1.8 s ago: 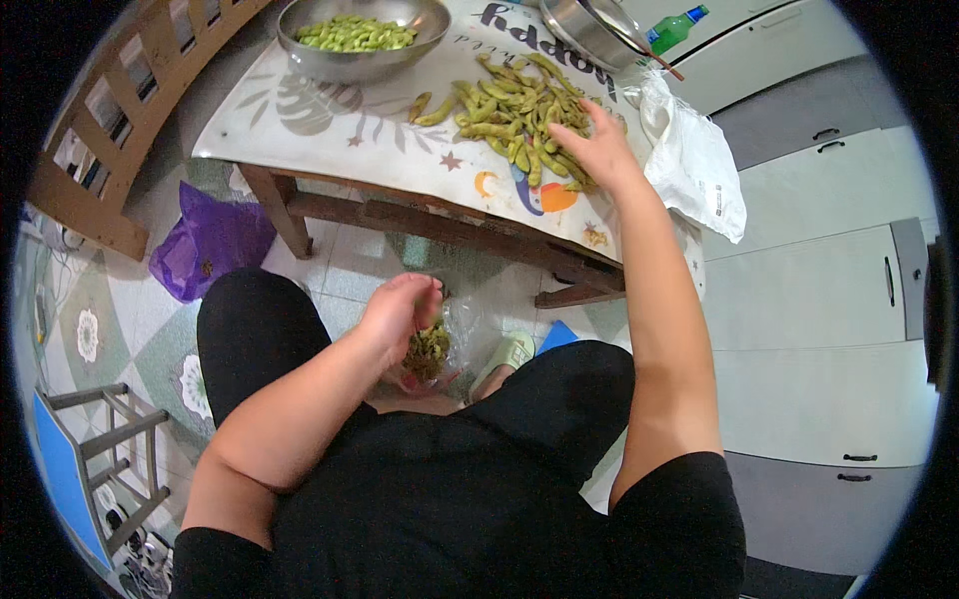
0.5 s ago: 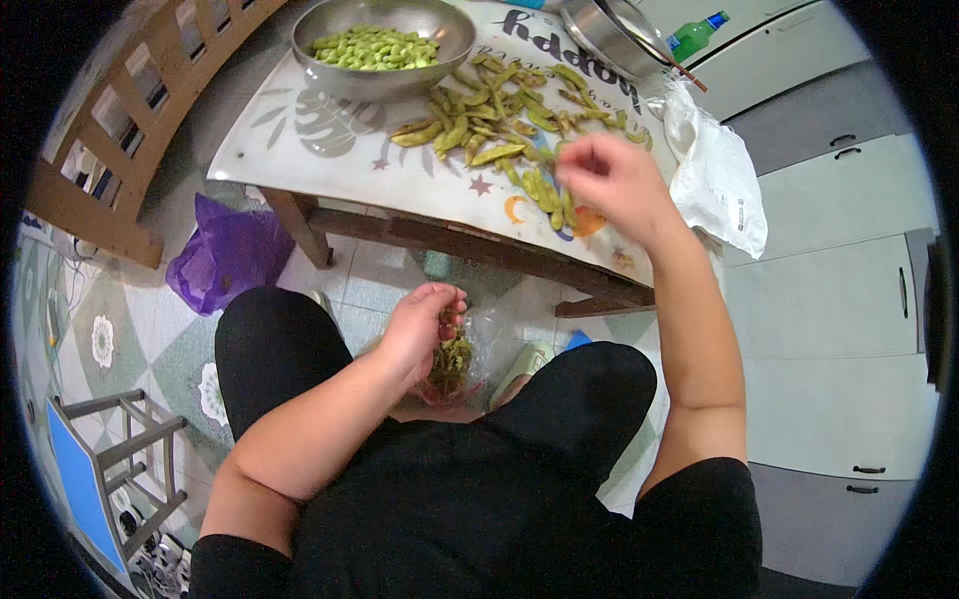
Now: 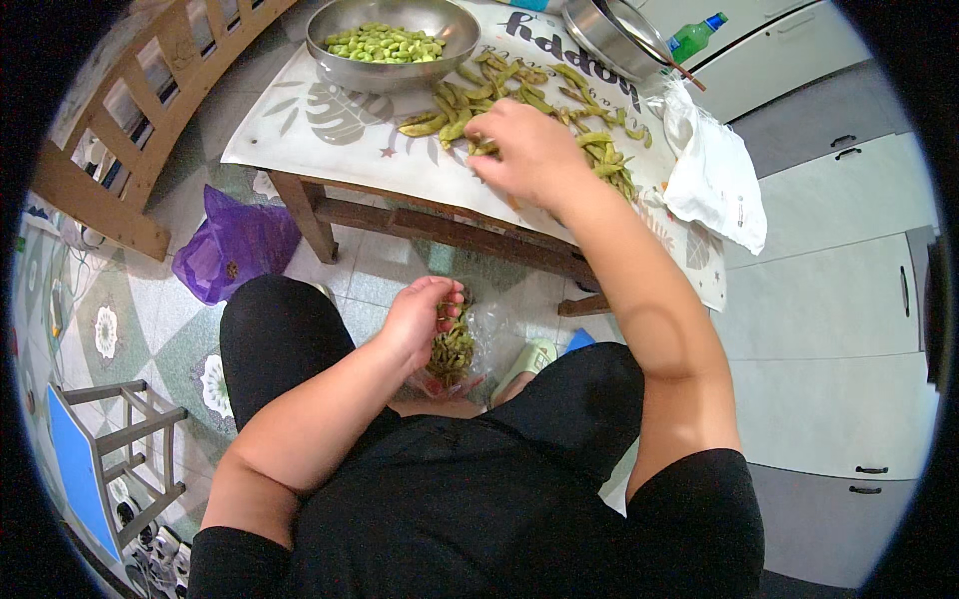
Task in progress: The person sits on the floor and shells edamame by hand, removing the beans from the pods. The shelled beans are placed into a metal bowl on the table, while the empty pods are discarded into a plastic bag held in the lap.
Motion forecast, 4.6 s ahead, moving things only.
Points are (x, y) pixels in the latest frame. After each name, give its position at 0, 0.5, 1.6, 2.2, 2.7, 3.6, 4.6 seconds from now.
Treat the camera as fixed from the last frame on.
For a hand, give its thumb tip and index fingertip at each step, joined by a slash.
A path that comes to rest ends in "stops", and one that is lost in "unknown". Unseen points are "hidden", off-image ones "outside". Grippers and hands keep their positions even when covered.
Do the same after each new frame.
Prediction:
green edamame pod: (484, 148) (548, 170) (493, 326) (488, 324) (494, 303) (486, 297) (491, 291)
right hand: (488, 147)/(491, 136) (581, 164)/(563, 166) (498, 312)/(491, 325) (490, 308)/(483, 320) (500, 298)/(489, 306) (488, 303)/(488, 299) (503, 287)/(502, 283)

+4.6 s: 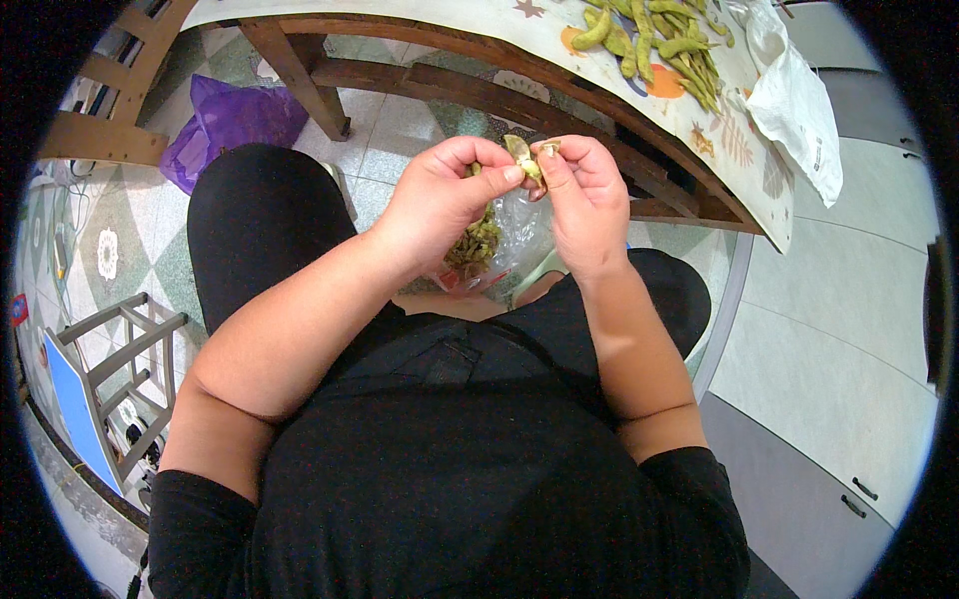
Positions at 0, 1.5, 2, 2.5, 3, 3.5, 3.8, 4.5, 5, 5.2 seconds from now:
green edamame pod: (526, 160) (524, 161) (530, 182) hidden hidden hidden hidden hidden hidden hidden
green edamame pod: hidden hidden hidden hidden hidden hidden hidden outside (527, 139) (522, 160)
left hand: (518, 168)/(511, 168) (520, 172)/(526, 160) (454, 138)/(464, 142) (466, 131)/(478, 155) (493, 143)/(497, 169) (497, 142)/(502, 162) (480, 139)/(485, 155) (482, 133)/(493, 149) (500, 153)/(509, 117) (504, 161)/(501, 136)
right hand: (542, 155)/(541, 150) (534, 172)/(538, 157) (547, 185)/(538, 173) (630, 67)/(625, 69) outside (694, 45)/(686, 37) (593, 219)/(585, 187) outside (561, 170)/(553, 159) (532, 192)/(528, 178)

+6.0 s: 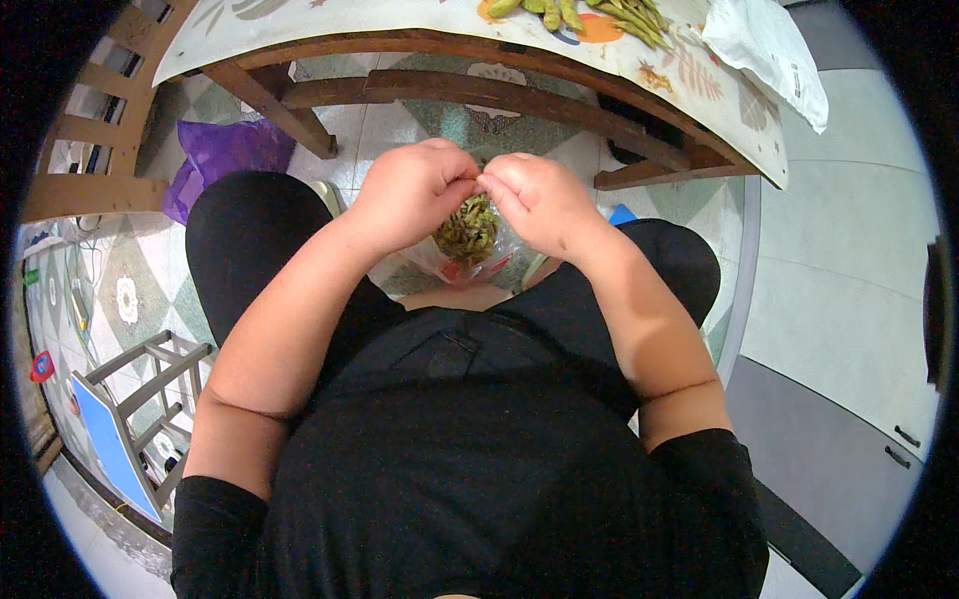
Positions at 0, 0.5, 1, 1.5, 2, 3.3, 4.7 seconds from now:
green edamame pod: (479, 181) (424, 125) (471, 172) (473, 162) (474, 170) (491, 147) hidden
left hand: (473, 188)/(467, 182) (410, 104)/(423, 109) (465, 144)/(484, 148) (476, 158)/(489, 160) (471, 160)/(489, 169) (458, 160)/(478, 153) (461, 134)/(473, 138)
right hand: (485, 183)/(498, 189) (483, 182)/(478, 193) (486, 206)/(485, 198) (482, 180)/(481, 185) (481, 182)/(474, 198) (501, 162)/(515, 164) outside

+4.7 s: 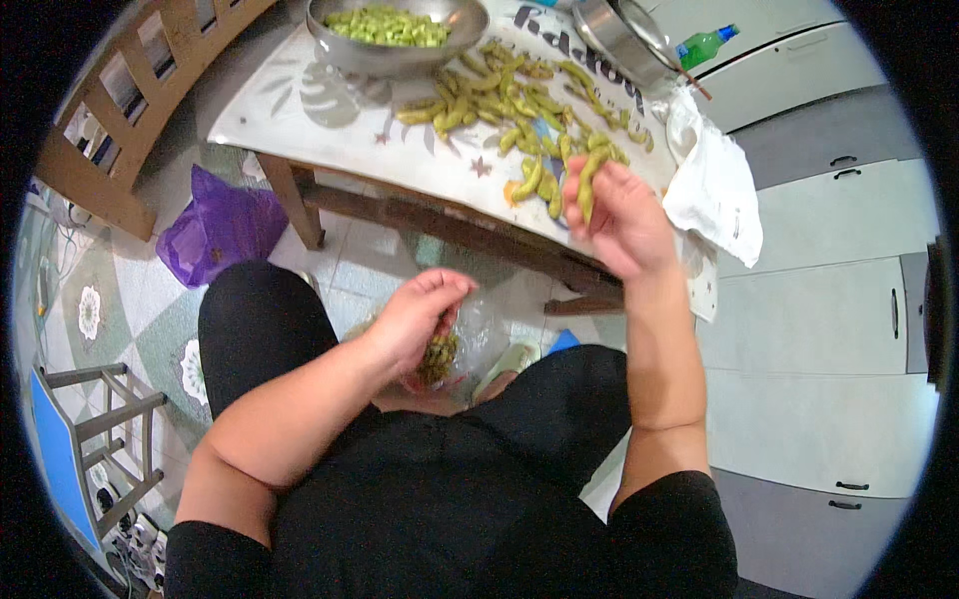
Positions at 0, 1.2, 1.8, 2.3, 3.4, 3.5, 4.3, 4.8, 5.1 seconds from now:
handful of shelled edamame beans: hidden (438, 307) (443, 311) (445, 306) (384, 313) (375, 312) (395, 325) (406, 334) (410, 334)
green edamame pod: (589, 183) (474, 323) (475, 306) (478, 306) hidden hidden hidden hidden hidden
left hand: (465, 284)/(472, 288) (471, 303)/(469, 305) (482, 323)/(482, 295) (473, 303)/(475, 294) (393, 280)/(406, 295) (386, 282)/(397, 296) (400, 300)/(411, 312) (413, 310)/(423, 323) (427, 319)/(434, 330)
right hand: (597, 174)/(570, 164) (482, 312)/(464, 323) (481, 315)/(472, 312) (485, 311)/(476, 310) (437, 352)/(440, 347) (431, 362)/(434, 358) (420, 381)/(422, 386) (416, 383)/(416, 386) (421, 377)/(424, 376)

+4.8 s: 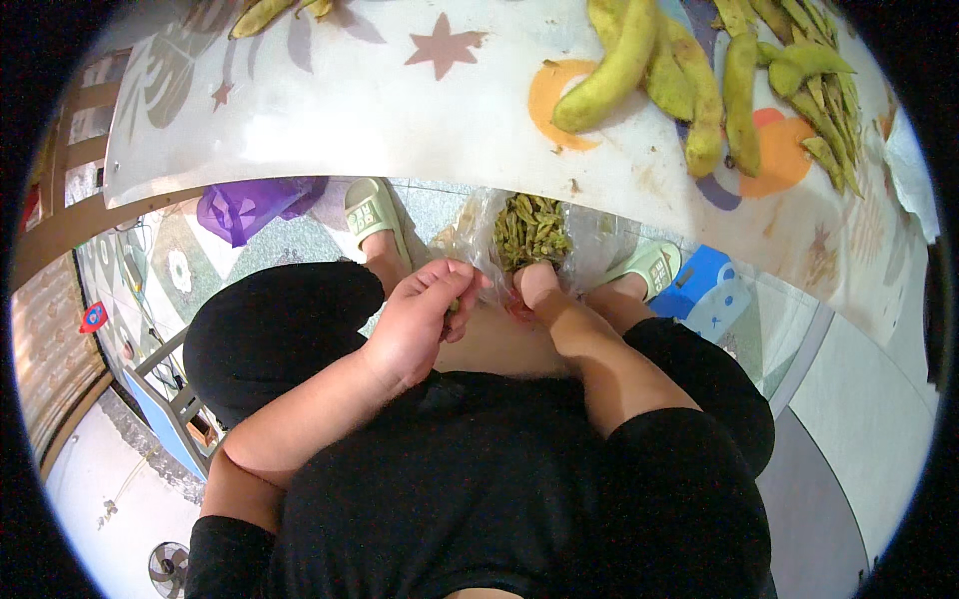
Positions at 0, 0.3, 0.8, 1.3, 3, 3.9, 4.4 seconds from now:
handful of shelled edamame beans: (454, 305) (460, 304) (469, 302) hidden (526, 345) (511, 316) (502, 315)
green edamame pod: hidden hidden (507, 314) (543, 407) (535, 312) (570, 299) hidden
left hand: (464, 269)/(481, 286) (483, 283)/(496, 298) (471, 265)/(501, 268) (525, 422)/(543, 394) (550, 320)/(559, 309) (521, 288)/(549, 273) (513, 284)/(540, 270)
right hand: (526, 283)/(527, 286) (527, 285)/(531, 281) (491, 325)/(490, 297) (529, 452)/(567, 334) (563, 329)/(556, 322) (577, 331)/(583, 304) (737, 250)/(743, 224)

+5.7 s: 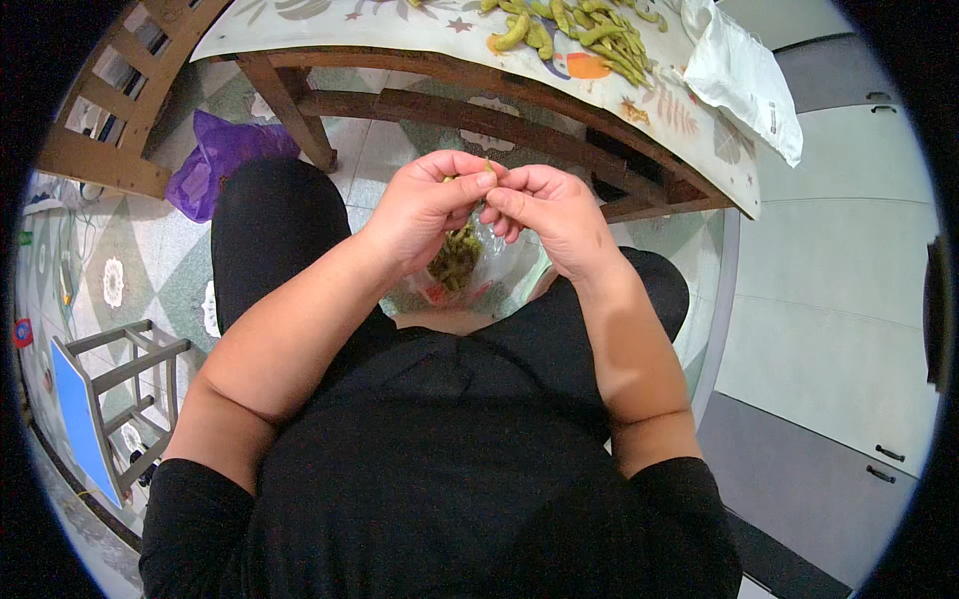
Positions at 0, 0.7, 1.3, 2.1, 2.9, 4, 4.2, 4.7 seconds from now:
handful of shelled edamame beans: (450, 181) (438, 216) (441, 209) (446, 199) (461, 214) (452, 219) (457, 216) (453, 211)
green edamame pod: (491, 174) (485, 188) (480, 178) (465, 162) (470, 176) (473, 158) (479, 162) (486, 154)
left hand: (486, 169)/(495, 170) (463, 159)/(471, 174) (470, 167)/(475, 170) (474, 164)/(470, 177) (450, 167)/(476, 180) (467, 170)/(474, 170) stops
right hand: (496, 191)/(489, 195) (492, 172)/(479, 190) (483, 180)/(487, 191) (491, 172)/(484, 185) (472, 176)/(474, 178) (492, 174)/(484, 186) (493, 171)/(487, 185) (493, 178)/(498, 174)

